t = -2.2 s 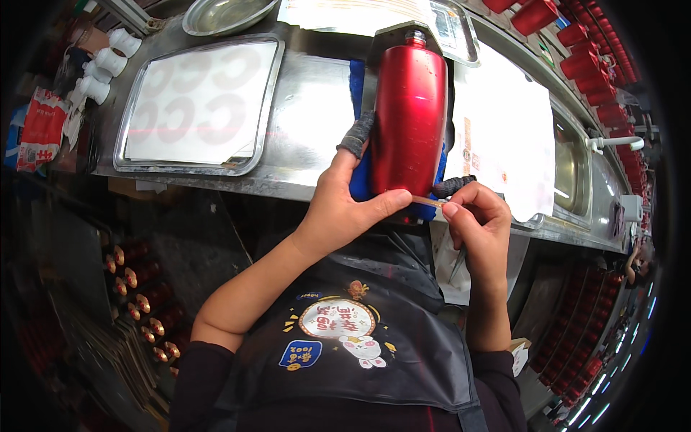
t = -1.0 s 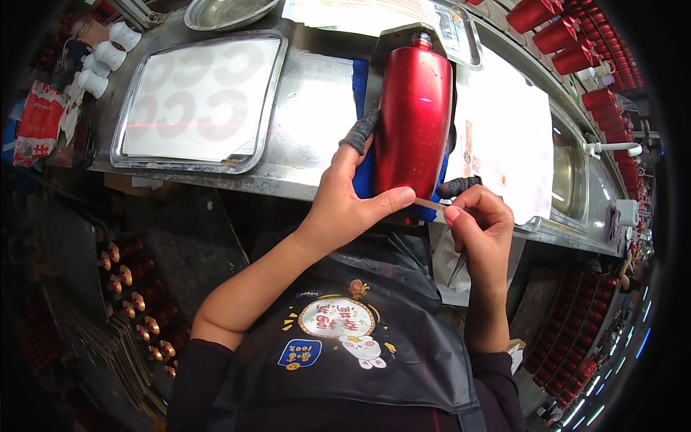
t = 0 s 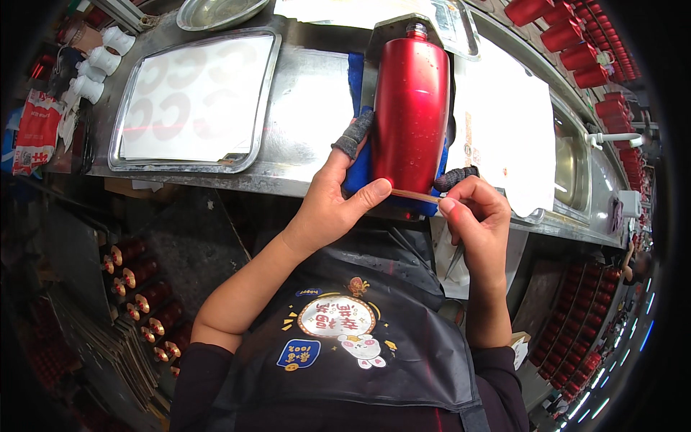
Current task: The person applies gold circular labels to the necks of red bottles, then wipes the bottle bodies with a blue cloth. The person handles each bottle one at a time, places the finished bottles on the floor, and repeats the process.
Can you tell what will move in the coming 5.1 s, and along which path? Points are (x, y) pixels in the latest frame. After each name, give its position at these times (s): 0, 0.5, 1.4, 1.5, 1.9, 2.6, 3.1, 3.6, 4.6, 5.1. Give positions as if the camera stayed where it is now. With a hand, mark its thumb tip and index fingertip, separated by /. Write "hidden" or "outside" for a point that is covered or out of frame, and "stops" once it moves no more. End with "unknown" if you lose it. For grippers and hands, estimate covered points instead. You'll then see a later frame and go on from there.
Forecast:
thin gold decal strip: (410, 194) (408, 195) (400, 197) (401, 197) (406, 198) (391, 196) (399, 201) (411, 201) (407, 201) (396, 199)
left hand: (392, 184)/(371, 119) (384, 183)/(369, 120) (360, 222)/(362, 196) (359, 221)/(361, 196) (356, 217)/(371, 190) (387, 213)/(402, 199) (360, 212)/(365, 177) (366, 213)/(391, 199) (363, 212)/(382, 196) (390, 202)/(403, 155)
right hand: (444, 199)/(448, 207) (443, 200)/(448, 208) (438, 203)/(444, 211) (438, 203)/(443, 211) (435, 203)/(442, 209) (430, 200)/(435, 203) (434, 213)/(441, 215) (434, 204)/(441, 208) (436, 207)/(442, 209) (423, 206)/(426, 204)

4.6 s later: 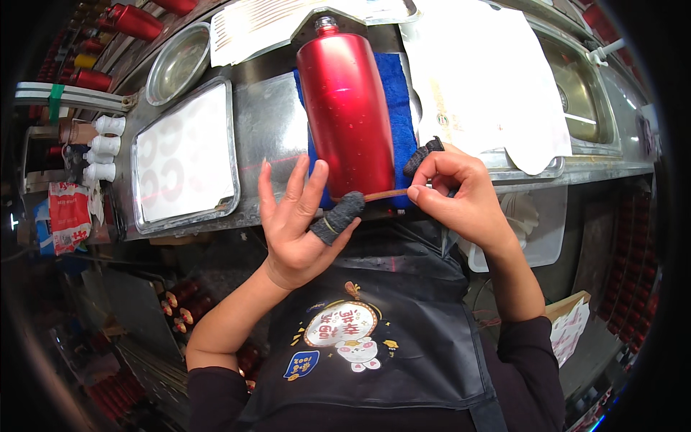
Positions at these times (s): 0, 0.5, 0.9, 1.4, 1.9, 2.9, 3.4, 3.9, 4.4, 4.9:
thin gold decal strip: (380, 195) (364, 198) (369, 202) (374, 197) (366, 202) (363, 201) (379, 197) (357, 202) (373, 198) (355, 202)
dark blue scraper: (448, 242) (437, 240) (450, 250) (449, 241) (447, 251) (445, 250) (448, 242) (437, 252) (444, 243) (433, 250)
left hand: (344, 218)/(350, 199) (363, 201)/(350, 154) (340, 225)/(330, 199) (365, 210)/(377, 193) (339, 223)/(326, 192) (348, 220)/(326, 179) (344, 218)/(355, 198) (347, 214)/(320, 171) (342, 218)/(345, 200) (348, 212)/(321, 170)
right hand: (412, 194)/(423, 193) (398, 197)/(402, 193) (413, 203)/(422, 200) (407, 192)/(415, 189) (408, 206)/(415, 202) (406, 204)/(411, 201) (411, 195)/(418, 193) (399, 207)/(402, 202) (405, 198)/(411, 196) (394, 203)/(399, 201)

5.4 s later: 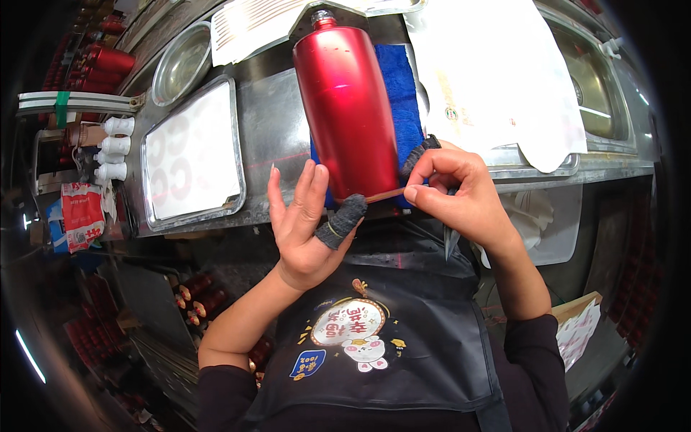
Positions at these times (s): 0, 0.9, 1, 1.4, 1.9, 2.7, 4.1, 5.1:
thin gold decal strip: (380, 197) (368, 200) (371, 199) (362, 201) (362, 200) (359, 201) (374, 195) (376, 190)
dark blue scraper: (450, 242) (442, 253) (442, 248) (441, 245) (410, 228) (396, 257) (394, 249) (424, 242)
left hand: (346, 217)/(355, 196) (346, 222)/(332, 194) (344, 219)/(336, 192) (362, 205)/(380, 185) (354, 221)/(324, 178) (343, 224)/(341, 198) (334, 222)/(339, 197) (371, 213)/(359, 214)
right hand: (409, 193)/(418, 193) (404, 198)/(409, 200) (405, 195)/(410, 197) (405, 193)/(408, 193) (373, 209)/(395, 175) (368, 203)/(390, 163) (375, 195)/(387, 162) (419, 184)/(412, 162)

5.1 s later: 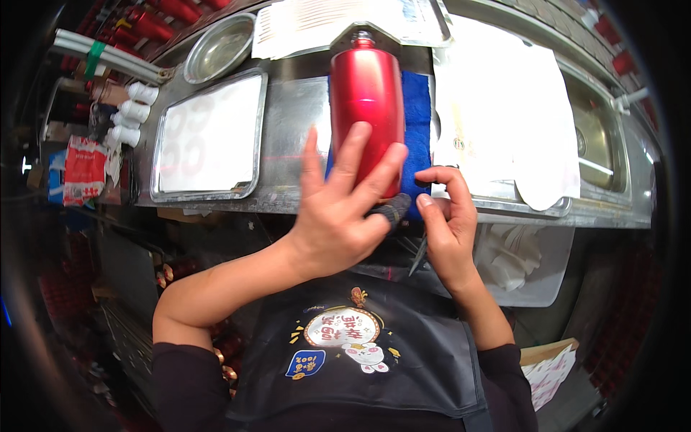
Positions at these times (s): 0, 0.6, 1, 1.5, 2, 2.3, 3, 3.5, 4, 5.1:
red bottle: (367, 119) (368, 122) (382, 123) (377, 122) (372, 126) (371, 128) (374, 129) (374, 128) (374, 131) (373, 123)
thin gold decal strip: (383, 200) (372, 205) (386, 200) (384, 201) (373, 209) (371, 215) (375, 218) (377, 215) (377, 218) (382, 213)
gold-lettered label decal: (466, 153) (466, 153) (466, 153) (466, 153) (474, 153) (474, 150) (478, 153) (482, 143) (507, 111) (494, 71)
dark blue scraper: (419, 255) (412, 236) (421, 230) (462, 229) (492, 228) (504, 219) (530, 196) (542, 199) (549, 125) (537, 110)
left hand: (375, 220)/(364, 219) (386, 198)/(373, 137) (370, 199)/(355, 150) (381, 199)/(382, 154) (378, 206)/(372, 155) (374, 210)/(372, 161) (379, 210)/(373, 158) (381, 210)/(374, 155) (381, 211)/(376, 158) (343, 177)/(328, 122)
right hand: (422, 201)/(420, 180) (402, 236)/(398, 214) (412, 228)/(409, 208) (367, 248)/(350, 232) (478, 169)/(496, 153) (489, 164)/(499, 141) (509, 156)/(509, 152) (522, 142)/(520, 143) (529, 94)/(529, 92) (515, 58)/(517, 55)

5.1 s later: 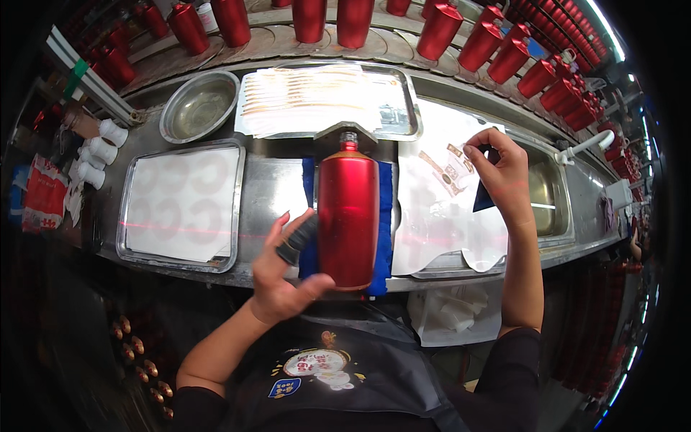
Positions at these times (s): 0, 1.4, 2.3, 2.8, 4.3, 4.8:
gold-lettered label decal: (451, 168) (349, 219) (346, 224) (345, 220) (353, 222) (351, 222)
dark blue scraper: (484, 195) (396, 206) (392, 245) hidden (396, 249) hidden
left hand: (323, 265)/(310, 216) (304, 250)/(300, 213) (343, 267)/(339, 209) (343, 265)/(338, 205) (339, 267)/(313, 193) (341, 275)/(316, 200)
right hand: (470, 152)/(473, 149) (360, 156)/(364, 146) (358, 256)/(358, 200) (358, 232)/(357, 176) (370, 268)/(369, 206) (367, 270)/(366, 207)

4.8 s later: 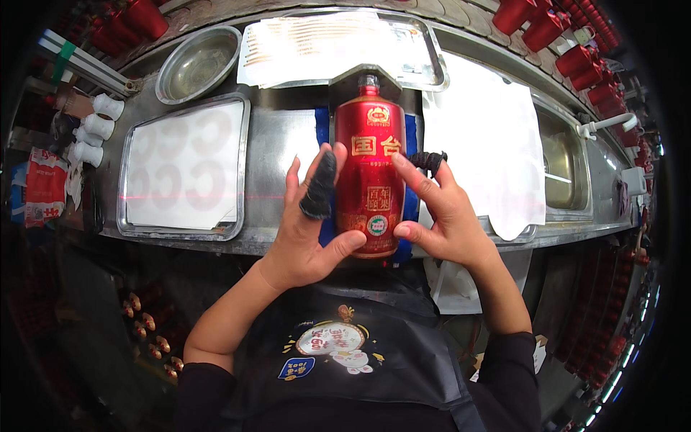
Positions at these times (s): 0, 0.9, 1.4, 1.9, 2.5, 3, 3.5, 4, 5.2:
thin gold decal strip: (374, 255) (376, 258) (376, 260) (376, 265) (376, 262) (373, 262) (364, 258) (370, 254) (387, 258)
left hand: (363, 240)/(335, 153) (371, 240)/(362, 159) (371, 241)/(361, 160) unknown
right hand: (393, 234)/(392, 162) (386, 222)/(382, 146) (381, 224)/(375, 148) (384, 235)/(381, 160) (382, 232)/(377, 158) (380, 216)/(381, 133) (394, 225)/(408, 146) (393, 222)/(409, 139) (380, 162)/(364, 131)

